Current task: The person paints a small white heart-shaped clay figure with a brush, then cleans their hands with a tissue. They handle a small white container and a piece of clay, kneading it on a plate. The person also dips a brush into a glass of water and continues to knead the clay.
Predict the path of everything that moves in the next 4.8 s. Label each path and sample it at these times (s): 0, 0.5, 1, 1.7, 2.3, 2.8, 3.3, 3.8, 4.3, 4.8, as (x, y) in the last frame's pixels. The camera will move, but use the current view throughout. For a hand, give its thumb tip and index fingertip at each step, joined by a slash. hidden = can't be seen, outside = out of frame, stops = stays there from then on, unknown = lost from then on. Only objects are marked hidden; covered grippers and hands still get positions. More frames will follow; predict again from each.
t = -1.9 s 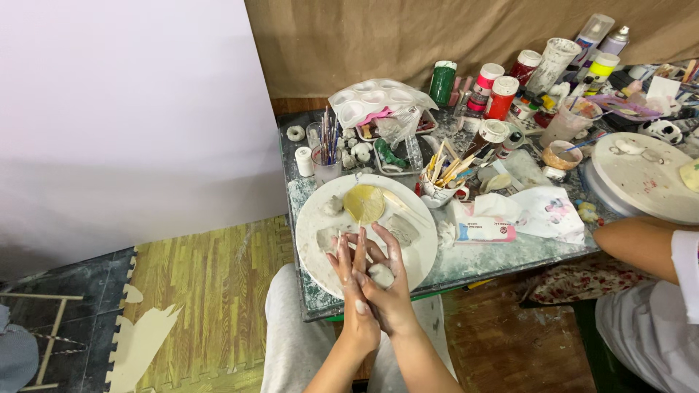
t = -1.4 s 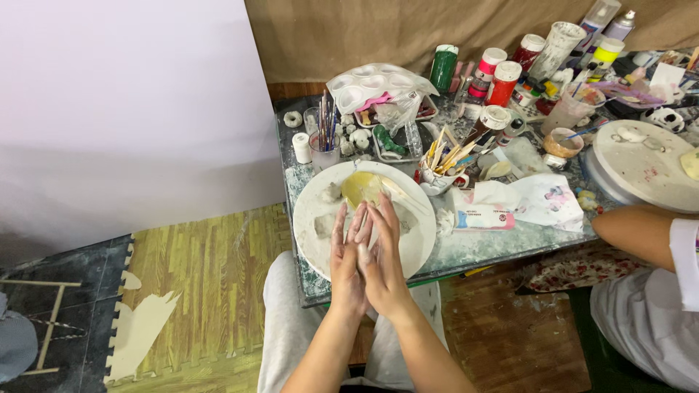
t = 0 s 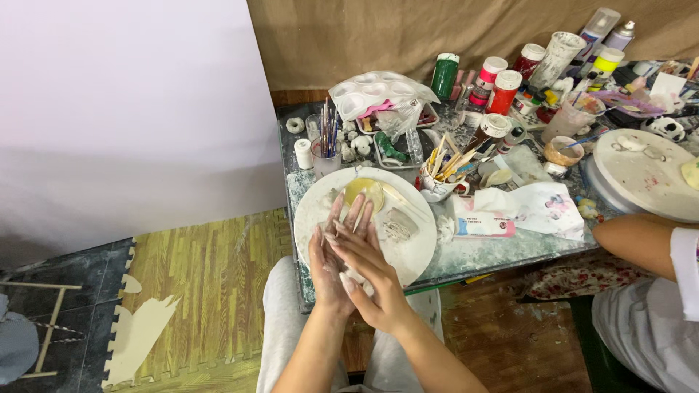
kneaded lump of gray-white clay: (360, 282) hidden hidden hidden (380, 274) (373, 281) (371, 281) (381, 287) hidden hidden
left hand: (314, 229)/(341, 198) (328, 227)/(356, 202) (354, 233)/(357, 211) (367, 261)/(390, 229) (372, 243)/(373, 212) (396, 288)/(376, 226) (395, 281)/(371, 226) (401, 278)/(385, 238) (381, 242)/(360, 209) (357, 272)/(365, 216)
right hand: (347, 277)/(335, 244) (345, 278)/(335, 244) (368, 242)/(351, 213) (394, 223)/(365, 224) (395, 240)/(377, 205) (385, 235)/(372, 228) (387, 235)/(375, 235) (398, 230)/(389, 237) (424, 223)/(403, 200) (368, 235)/(391, 201)

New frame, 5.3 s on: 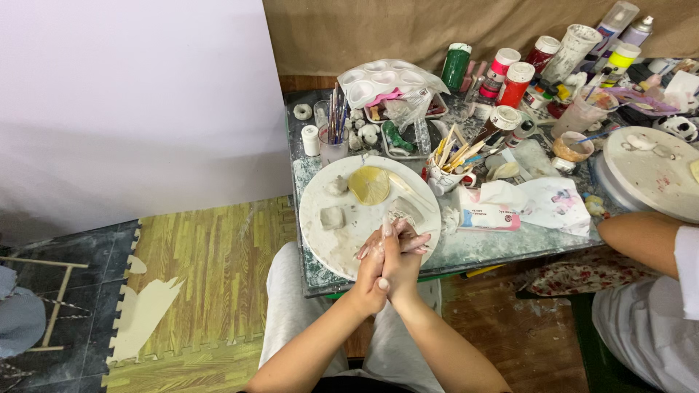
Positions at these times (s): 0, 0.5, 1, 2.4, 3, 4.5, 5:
kneaded lump of gray-white clay: hidden (381, 250) (364, 239) (367, 258) (359, 281) hidden hidden
left hand: (385, 282)/(397, 222) (342, 234)/(354, 183) (357, 213)/(353, 188) (338, 226)/(384, 205) (344, 228)/(374, 207) (347, 246)/(352, 216) (352, 231)/(373, 215)
right hand: (384, 226)/(387, 231) (398, 223)/(396, 195) (414, 233)/(395, 187) (356, 257)/(348, 231) (353, 272)/(342, 240) (355, 254)/(348, 214) (352, 255)/(343, 216)

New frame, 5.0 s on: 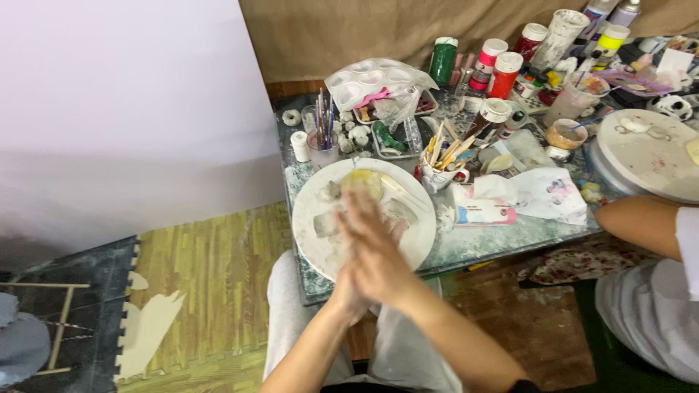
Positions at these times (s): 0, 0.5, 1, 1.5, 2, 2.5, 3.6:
kneaded lump of gray-white clay: hidden hidden (338, 271) (336, 266) (335, 261) (334, 255) hidden
left hand: (340, 234)/(362, 216) (338, 242)/(340, 219) (334, 218)/(362, 200) (340, 232)/(346, 204) (333, 224)/(352, 185) (313, 208)/(348, 188) (330, 228)/(346, 187)
right hand: (338, 259)/(327, 220) (334, 259)/(321, 225) (336, 250)/(328, 212) (338, 246)/(329, 210) (336, 254)/(326, 213) (340, 243)/(335, 212) (323, 262)/(318, 220)

